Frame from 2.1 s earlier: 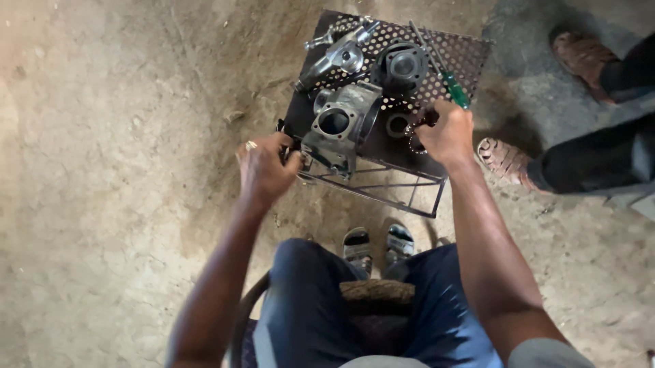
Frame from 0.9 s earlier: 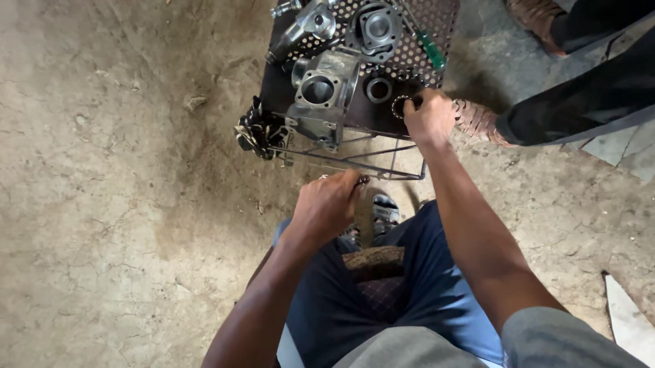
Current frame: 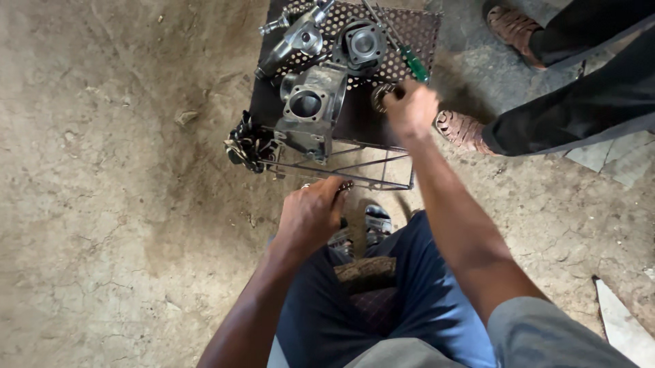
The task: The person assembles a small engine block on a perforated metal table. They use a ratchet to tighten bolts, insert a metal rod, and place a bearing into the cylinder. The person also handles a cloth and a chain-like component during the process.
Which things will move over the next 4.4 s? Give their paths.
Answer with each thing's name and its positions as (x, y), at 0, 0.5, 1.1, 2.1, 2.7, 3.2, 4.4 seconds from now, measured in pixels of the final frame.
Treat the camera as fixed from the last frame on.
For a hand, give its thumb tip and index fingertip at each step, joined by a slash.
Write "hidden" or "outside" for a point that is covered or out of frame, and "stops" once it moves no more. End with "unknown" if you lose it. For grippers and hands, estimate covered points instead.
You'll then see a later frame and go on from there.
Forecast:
caged ball bearing ring: (345, 186) (343, 182) (343, 183) (340, 166) (347, 165) (361, 168) (361, 177)
caged ball bearing ring: (385, 97) hidden hidden (396, 69) stops
square four-hole metal cover: (363, 43) (363, 43) (363, 43) (377, 108) (378, 121) stops
left hand: (346, 193)/(341, 187) (343, 189)/(340, 181) (345, 190)/(341, 183) (341, 182)/(343, 166) (345, 183)/(350, 168) (358, 180)/(346, 151) (350, 176)/(355, 150)
right hand: (391, 94)/(398, 86) (396, 62)/(403, 54) (393, 63)/(399, 55) (368, 121)/(393, 97) (376, 137)/(373, 131) (382, 168)/(380, 155) (379, 178)/(373, 162)

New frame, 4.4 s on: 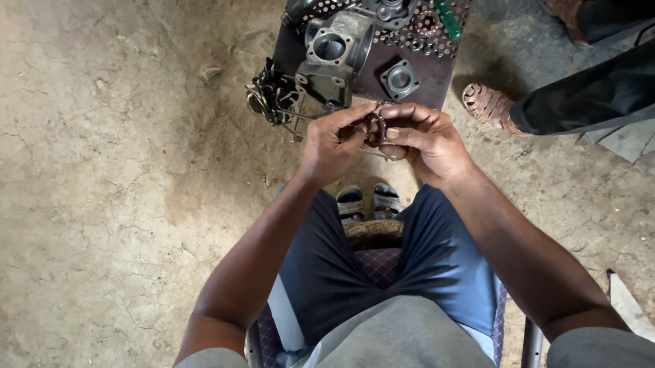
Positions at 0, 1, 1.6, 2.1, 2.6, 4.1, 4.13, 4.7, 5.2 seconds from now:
left hand: (364, 129)/(372, 102) (384, 142)/(380, 90) (382, 143)/(384, 94) (381, 139)/(383, 89) (381, 136)/(391, 91) (382, 145)/(396, 103) (383, 145)/(396, 102) (380, 142)/(387, 94) (385, 144)/(386, 99)
right hand: (392, 132)/(388, 115) (399, 125)/(399, 116) (399, 128)/(398, 119) (408, 121)/(397, 112) (397, 127)/(389, 117) (405, 123)/(382, 120) (405, 122)/(382, 119) (395, 127)/(385, 120) (395, 131)/(387, 123)

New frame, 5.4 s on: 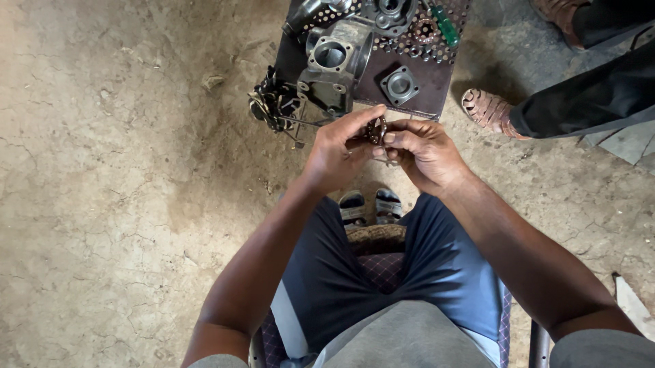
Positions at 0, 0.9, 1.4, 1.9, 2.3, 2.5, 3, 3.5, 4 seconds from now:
caged ball bearing ring: (377, 130) (369, 122) (355, 121) (309, 119) (296, 149) (295, 161) (300, 152) (328, 125) (354, 142)
left hand: (379, 149)/(381, 106) (376, 144)/(371, 100) (365, 140)/(353, 97) (320, 135)/(301, 97) (304, 167)/(292, 127) (289, 172)/(293, 147) (302, 166)/(295, 139) (330, 141)/(322, 102) (363, 159)/(355, 120)
right hand: (391, 137)/(382, 129) (409, 125)/(399, 123) (375, 195)/(370, 187) (369, 174)/(373, 172) (362, 180)/(367, 177) (358, 182)/(363, 179) (355, 180)/(358, 176) (356, 194)/(355, 190) (411, 118)/(402, 107)

